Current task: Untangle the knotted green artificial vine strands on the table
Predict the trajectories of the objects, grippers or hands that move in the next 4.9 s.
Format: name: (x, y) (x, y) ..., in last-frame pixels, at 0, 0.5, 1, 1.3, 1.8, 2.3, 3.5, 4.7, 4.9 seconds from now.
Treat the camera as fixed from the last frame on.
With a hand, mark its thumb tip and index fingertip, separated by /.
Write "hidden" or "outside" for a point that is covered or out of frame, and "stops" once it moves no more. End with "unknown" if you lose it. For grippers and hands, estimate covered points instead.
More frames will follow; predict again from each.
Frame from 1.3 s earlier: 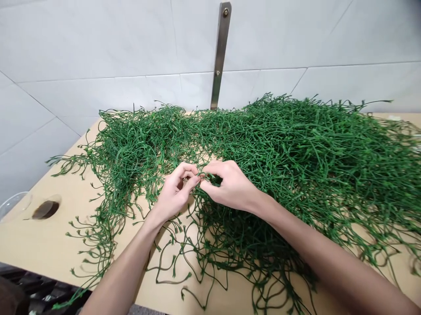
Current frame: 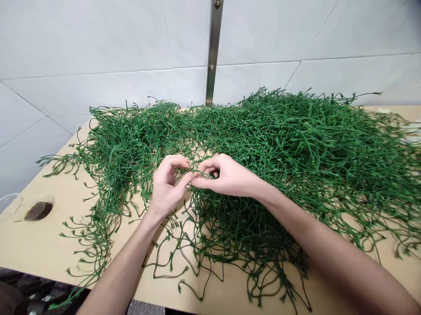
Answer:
green artificial vine strand: (195, 172) (197, 165) (197, 166) (197, 167) (200, 172) (199, 179) (195, 177) (193, 178) (187, 179)
left hand: (195, 172)/(186, 168) (194, 167)/(195, 174) (194, 170)/(194, 170) (197, 172)/(195, 175) (204, 175)/(196, 179) (209, 181)/(194, 183) (201, 175)/(189, 174) (209, 180)/(195, 177) (202, 174)/(192, 175)
right hand: (194, 185)/(205, 186) (189, 173)/(200, 174) (189, 178)/(203, 175) (193, 180)/(203, 179) (205, 174)/(207, 187) (202, 179)/(212, 189) (199, 176)/(199, 183) (200, 178)/(202, 188) (209, 174)/(204, 186)

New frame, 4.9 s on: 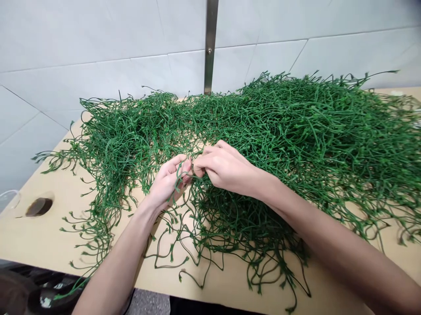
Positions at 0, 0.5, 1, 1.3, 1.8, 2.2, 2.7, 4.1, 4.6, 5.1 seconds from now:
green artificial vine strand: (184, 171) (190, 169) (188, 167) (187, 168) (184, 172) (186, 171) (190, 170) (190, 174) (187, 177) (192, 175)
left hand: (199, 165)/(190, 166) (194, 164)/(187, 163) (194, 162)/(185, 161) (196, 166)/(186, 161) (197, 169)/(185, 162) (198, 174)/(187, 165) (198, 180)/(189, 165) (203, 178)/(197, 182) (203, 175)/(192, 186) (196, 178)/(194, 183)
right hand: (207, 165)/(202, 177) (195, 174)/(195, 179) (195, 170)/(203, 180) (192, 173)/(192, 171) (192, 179)/(193, 169) (192, 176)/(195, 174) (192, 173)/(194, 175) (197, 172)/(205, 183) (198, 178)/(206, 186) (199, 175)/(208, 184)

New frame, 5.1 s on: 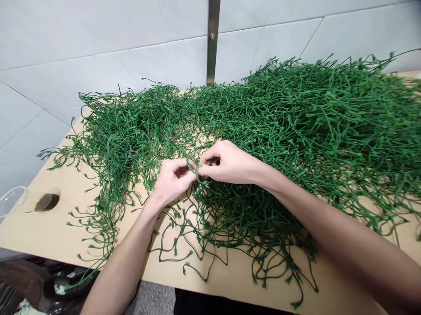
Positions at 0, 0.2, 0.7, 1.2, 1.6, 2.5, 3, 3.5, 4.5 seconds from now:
green artificial vine strand: (195, 170) (193, 170) (186, 165) (194, 162) (197, 143) outside hidden (179, 22) (232, 117)
left hand: (198, 173)/(196, 178) (197, 170)/(196, 180) (194, 168)/(197, 177) (194, 167)/(194, 173) (193, 169)/(197, 168) (145, 135)/(166, 135) (168, 113)/(134, 85) (161, 121)/(143, 103) (227, 155)/(219, 139)
right hand: (201, 170)/(211, 179) (203, 170)/(206, 179) (193, 162)/(192, 169) (195, 155)/(195, 163) (200, 137)/(198, 138) unknown

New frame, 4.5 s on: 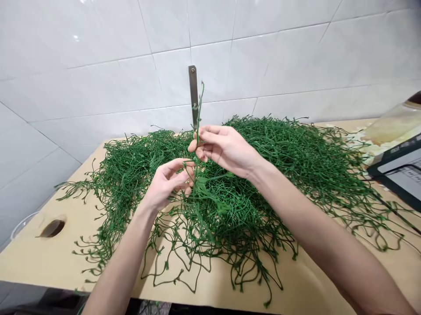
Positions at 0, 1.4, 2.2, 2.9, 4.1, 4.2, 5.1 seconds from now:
green artificial vine strand: (196, 159) (193, 175) (192, 180) (195, 183) (193, 180) (193, 179) (197, 181)
left hand: (195, 176)/(194, 169) (192, 178)/(191, 178) (192, 181)/(186, 183) (198, 189)/(194, 188) (197, 181)/(190, 181) (197, 182)/(190, 181) (201, 187)/(193, 185)
right hand: (195, 132)/(197, 138) (200, 179)/(199, 173) (198, 176)/(200, 178) (198, 189)/(204, 196) (196, 183)/(203, 190) (196, 186)/(201, 191) (199, 188)/(205, 193)

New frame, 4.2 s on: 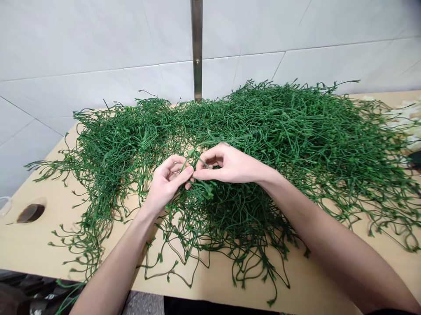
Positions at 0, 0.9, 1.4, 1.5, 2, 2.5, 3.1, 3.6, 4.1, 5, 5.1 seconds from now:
green artificial vine strand: (191, 164) (196, 167) (195, 166) (194, 166) (197, 170) (182, 171) (188, 159) (186, 159) (188, 160) (188, 166) (186, 165)
left hand: (197, 170)/(187, 167) (202, 177)/(192, 173) (202, 181)/(191, 174) (198, 178)/(189, 172) (201, 179)/(191, 175) (188, 165)/(179, 164) (194, 169)/(186, 165) (191, 168)/(183, 165) (193, 171)/(178, 168) (189, 179)/(178, 170) (189, 177)/(182, 169)
right hand: (195, 174)/(202, 179) (199, 176)/(206, 182) (197, 167)/(210, 183) (195, 171)/(211, 187) (198, 178)/(205, 185) (207, 167)/(196, 177) (199, 164)/(200, 172) (193, 159)/(205, 178) (194, 172)/(195, 173) stops

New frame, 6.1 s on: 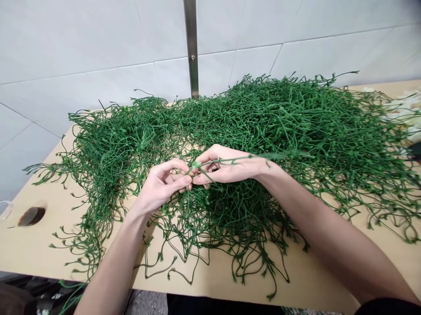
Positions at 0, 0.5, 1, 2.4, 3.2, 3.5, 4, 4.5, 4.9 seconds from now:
green artificial vine strand: (193, 170) (197, 171) (201, 169) (184, 159) (186, 158) stops
left hand: (197, 180)/(189, 175) (198, 185)/(190, 179) (202, 185)/(192, 178) (186, 167)/(183, 165) (193, 174)/(182, 166) (191, 170)/(184, 166) (193, 168)/(185, 168) (195, 171)/(188, 182) (188, 177)/(184, 188)
right hand: (194, 187)/(200, 184) (198, 179)/(202, 184) (195, 179)/(209, 187) (194, 162)/(193, 173) (184, 176)/(189, 173) (191, 171)/(190, 172) (192, 164)/(194, 176) (192, 169)/(196, 174) (192, 173)/(196, 180)

